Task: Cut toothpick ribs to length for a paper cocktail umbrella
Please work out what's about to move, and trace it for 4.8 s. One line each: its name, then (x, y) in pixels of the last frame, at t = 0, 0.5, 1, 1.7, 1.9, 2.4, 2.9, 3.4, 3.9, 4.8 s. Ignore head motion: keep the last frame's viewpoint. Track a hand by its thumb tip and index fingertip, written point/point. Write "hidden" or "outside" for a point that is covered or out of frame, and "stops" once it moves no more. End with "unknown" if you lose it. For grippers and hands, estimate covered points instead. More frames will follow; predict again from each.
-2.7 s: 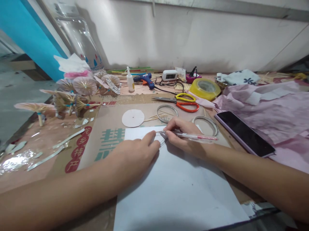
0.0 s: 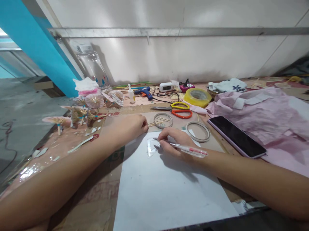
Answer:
clear pen with red markings: (183, 148) (183, 148) (182, 148) (177, 145) (177, 145) (179, 139) (175, 140) (175, 140) (174, 141) (175, 143)
round pale paper disc: hidden hidden hidden hidden hidden hidden (138, 133) (139, 131) (138, 130) (133, 124)
clear triangular ruler: (152, 147) (152, 147) (152, 147) (152, 147) (152, 147) (152, 147) (152, 147) (152, 147) (152, 147) (156, 142)
wooden toothpick: hidden hidden hidden (157, 132) (159, 133) (156, 135) (154, 137) (154, 138) (153, 138) (153, 135)
right hand: (163, 142)/(160, 144) (162, 143)/(159, 143) (161, 142)/(159, 143) (163, 134)/(159, 132) (162, 134)/(160, 132) (161, 133)/(162, 130) (164, 132)/(163, 129) (163, 132)/(162, 129) stops

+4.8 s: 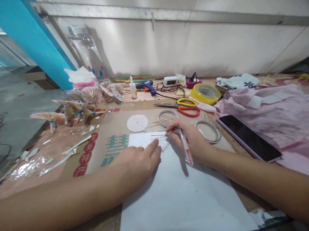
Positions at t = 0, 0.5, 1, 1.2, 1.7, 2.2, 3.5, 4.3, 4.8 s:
clear pen with red markings: (185, 146) (222, 164) (185, 137) (185, 141) (184, 144) (185, 148) (184, 150) stops
right hand: (172, 134)/(169, 132) (188, 160)/(183, 148) (162, 123)/(161, 127) (158, 127)/(158, 131) (157, 131)/(158, 134) (158, 134)/(157, 137) (157, 134)/(158, 140) stops

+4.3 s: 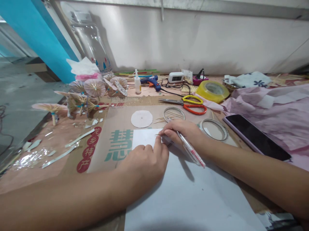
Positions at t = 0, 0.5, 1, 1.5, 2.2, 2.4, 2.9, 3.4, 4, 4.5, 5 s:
clear pen with red markings: (191, 149) (190, 148) (189, 137) (188, 135) (190, 143) (190, 145) (189, 145) (189, 135) (193, 131) (199, 131) (197, 131)
clear triangular ruler: (167, 141) (168, 141) (168, 140) (168, 140) (169, 141) (169, 142) (168, 142) (168, 142) (168, 149) stops
wooden toothpick: (160, 134) (162, 134) (164, 134) (164, 134) (165, 134) (164, 134) (161, 135) (164, 132) (166, 129) (171, 124) (172, 125)
left hand: (156, 156)/(161, 145) (155, 154)/(160, 142) (155, 156)/(161, 143) (153, 154)/(161, 143) (155, 156)/(162, 142) (154, 156)/(162, 142) (154, 156)/(164, 144) (161, 156)/(164, 146) (154, 131)/(151, 136) (163, 129)/(162, 132) (167, 129)/(165, 130)
right hand: (163, 132)/(163, 136) (163, 131)/(164, 137) (168, 126)/(169, 127) (167, 124)/(168, 125) (166, 127)/(165, 129) (165, 127)/(165, 131) (165, 128)/(165, 131) (170, 123)/(169, 124) (175, 115)/(173, 116) (180, 114)/(179, 112) (176, 117)/(176, 121)

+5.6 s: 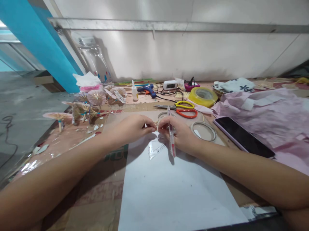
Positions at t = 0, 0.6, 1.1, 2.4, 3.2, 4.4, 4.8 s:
clear pen with red markings: (171, 133) (170, 136) (178, 140) (177, 144) (176, 146) stops
clear triangular ruler: (155, 149) (155, 140) (158, 139) (157, 142) stops
wooden toothpick: (157, 128) (154, 135) stops
left hand: (155, 128)/(155, 132) (151, 158)/(157, 153) (145, 158)/(157, 150) (147, 159)/(159, 148) (147, 158)/(158, 147) (145, 155)/(156, 145) (146, 154)/(155, 147)
right hand: (161, 133)/(160, 129) (157, 130)/(159, 131) (157, 127)/(157, 130) (157, 131)/(156, 134) (156, 133)/(155, 136) stops

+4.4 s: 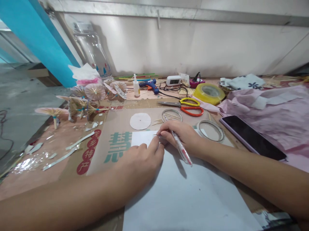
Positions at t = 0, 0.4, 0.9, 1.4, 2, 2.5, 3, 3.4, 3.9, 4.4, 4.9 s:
clear pen with red markings: (182, 148) (181, 148) (181, 147) (181, 147) (181, 147) (181, 147) (186, 139) (188, 133) (186, 131) (186, 130) (189, 132)
right hand: (161, 133)/(160, 136) (161, 133)/(160, 136) (161, 133)/(161, 136) (161, 133)/(161, 136) (161, 132)/(161, 136) (161, 133)/(161, 136) (163, 126)/(162, 127) (170, 119)/(168, 120) (167, 117)/(167, 120) (167, 118)/(167, 121) (170, 116)/(164, 119)

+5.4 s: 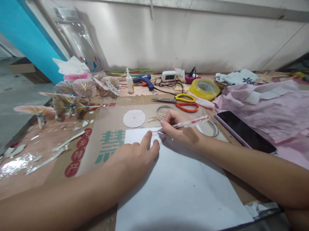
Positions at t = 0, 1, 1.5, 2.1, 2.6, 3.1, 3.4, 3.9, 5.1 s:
clear pen with red markings: (186, 124) (185, 125) (185, 125) (186, 125) (205, 128) (193, 129) (197, 133) (203, 120) (191, 125)
wooden toothpick: (155, 132) (155, 132) (155, 132) (156, 132) (162, 130) (163, 126) (162, 126) (174, 101) hidden
left hand: (140, 153)/(153, 143) (139, 153)/(154, 142) (139, 153)/(154, 143) (144, 131)/(145, 134) (147, 126)/(143, 130) (143, 128)/(145, 132) (145, 126)/(143, 131) (160, 106)/(157, 108) (147, 122)/(145, 124)
right hand: (159, 123)/(168, 127) (159, 124)/(167, 129) (160, 124)/(167, 128) (160, 123)/(168, 127) (180, 107)/(178, 107) (169, 112)/(169, 110) (171, 115)/(170, 113) (183, 100)/(179, 103) (166, 112)/(162, 111)

